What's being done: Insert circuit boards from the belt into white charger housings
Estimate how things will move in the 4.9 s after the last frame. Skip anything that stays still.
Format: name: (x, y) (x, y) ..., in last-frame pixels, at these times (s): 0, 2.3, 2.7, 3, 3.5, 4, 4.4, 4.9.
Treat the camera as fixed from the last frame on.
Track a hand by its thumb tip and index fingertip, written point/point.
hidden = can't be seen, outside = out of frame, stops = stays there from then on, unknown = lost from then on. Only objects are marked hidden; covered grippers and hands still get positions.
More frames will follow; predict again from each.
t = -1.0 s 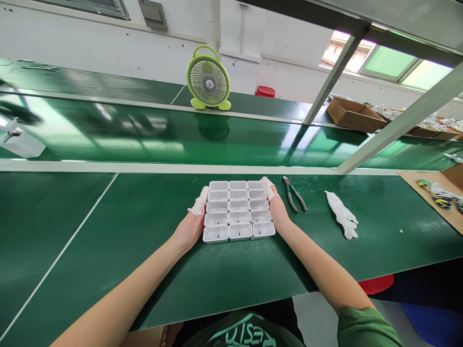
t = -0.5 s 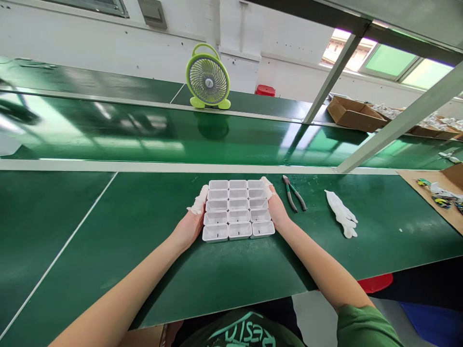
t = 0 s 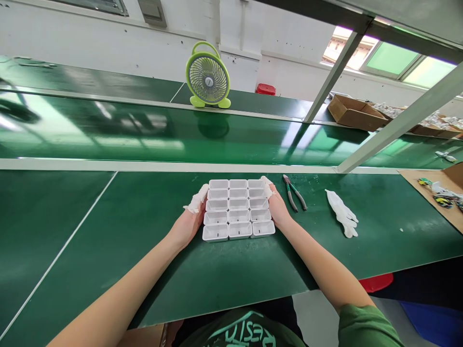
left hand: (201, 191)/(215, 183) (208, 197)/(217, 187) (218, 205)/(216, 185) (218, 218)/(217, 186) (204, 225)/(212, 205) (210, 221)/(218, 204) (216, 223)/(224, 196) (220, 225)/(230, 187)
right hand: (264, 183)/(260, 174) (257, 188)/(250, 185) (257, 189)/(251, 183) (254, 205)/(250, 184) (263, 222)/(254, 198) (262, 222)/(249, 190) (261, 224)/(248, 186) (265, 221)/(250, 200)

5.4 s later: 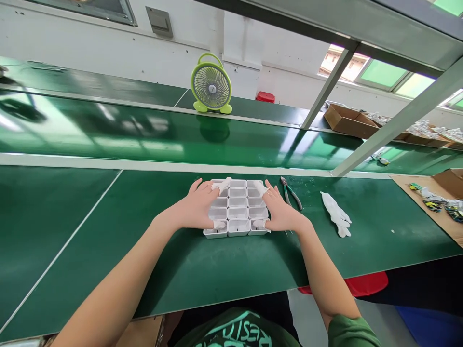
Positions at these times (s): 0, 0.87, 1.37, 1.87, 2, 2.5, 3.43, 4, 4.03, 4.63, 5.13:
left hand: (219, 223)/(221, 199) (219, 221)/(230, 188) (218, 221)/(223, 200) unknown
right hand: (265, 222)/(254, 204) (262, 221)/(248, 184) (261, 220)/(248, 184) (263, 221)/(247, 187) (262, 220)/(248, 189) (261, 220)/(247, 187) (259, 220)/(246, 192) (256, 221)/(246, 188) (256, 221)/(246, 187) stops

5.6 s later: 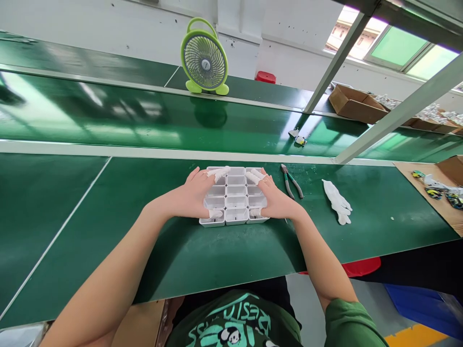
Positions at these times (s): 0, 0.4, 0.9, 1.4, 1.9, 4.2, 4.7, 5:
left hand: (216, 211)/(229, 177) (216, 210)/(230, 176) (218, 209)/(229, 177) (218, 211)/(221, 194) (207, 205)/(205, 181) unknown
right hand: (256, 209)/(244, 173) (258, 208)/(245, 173) (257, 209)/(247, 172) (265, 178)/(267, 154) (269, 189)/(270, 168) (268, 183)/(265, 175) stops

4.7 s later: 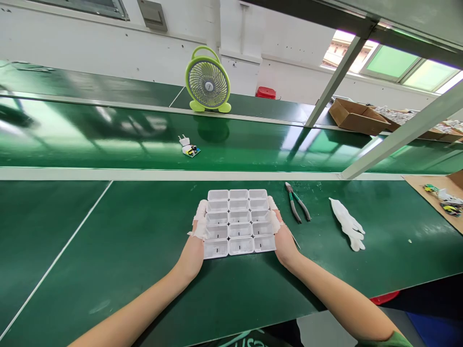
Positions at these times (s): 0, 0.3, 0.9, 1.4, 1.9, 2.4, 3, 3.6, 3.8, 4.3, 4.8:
left hand: (207, 214)/(212, 199) (208, 215)/(208, 200) (230, 255)/(230, 216) (227, 253)/(230, 216) (227, 252)/(230, 217) (223, 252)/(227, 216) (204, 232)/(219, 215) (205, 234)/(213, 230) (204, 234)/(215, 225) (203, 234)/(208, 237) (206, 232)/(215, 227)
right hand: (271, 208)/(269, 196) (271, 208)/(269, 196) (266, 259)/(262, 204) (261, 253)/(258, 205) (259, 254)/(257, 204) (258, 257)/(256, 205) stops

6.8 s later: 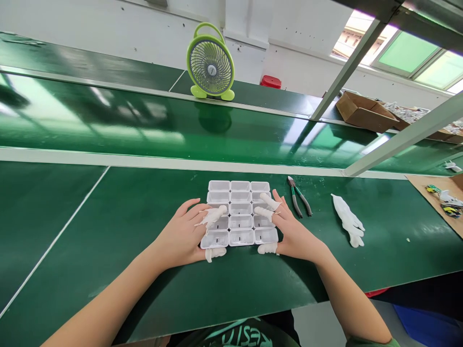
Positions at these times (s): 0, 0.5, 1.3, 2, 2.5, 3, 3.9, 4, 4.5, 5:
left hand: (222, 243)/(223, 219) (224, 247)/(224, 215) (223, 250)/(218, 229) (223, 247)/(224, 221) (222, 246)/(229, 215) unknown
right hand: (258, 247)/(252, 206) (259, 247)/(256, 202) (259, 243)/(256, 227) (258, 245)/(252, 227) (258, 244)/(253, 230) (275, 213)/(276, 186) (269, 218)/(261, 194) (268, 218)/(259, 196) (263, 219)/(253, 202) (262, 218)/(252, 203)

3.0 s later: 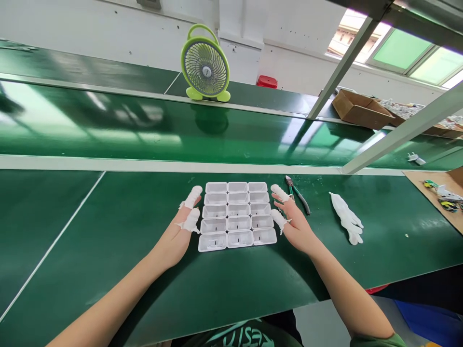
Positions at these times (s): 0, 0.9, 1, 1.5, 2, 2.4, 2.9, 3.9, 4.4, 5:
right hand: (272, 213)/(273, 186) (267, 218)/(258, 195) (266, 218)/(257, 196) (261, 219)/(250, 202) (260, 218)/(250, 204) (258, 219)/(250, 204) (256, 220)/(250, 202) (262, 216)/(261, 188) (267, 213)/(266, 186) (265, 216)/(260, 190)

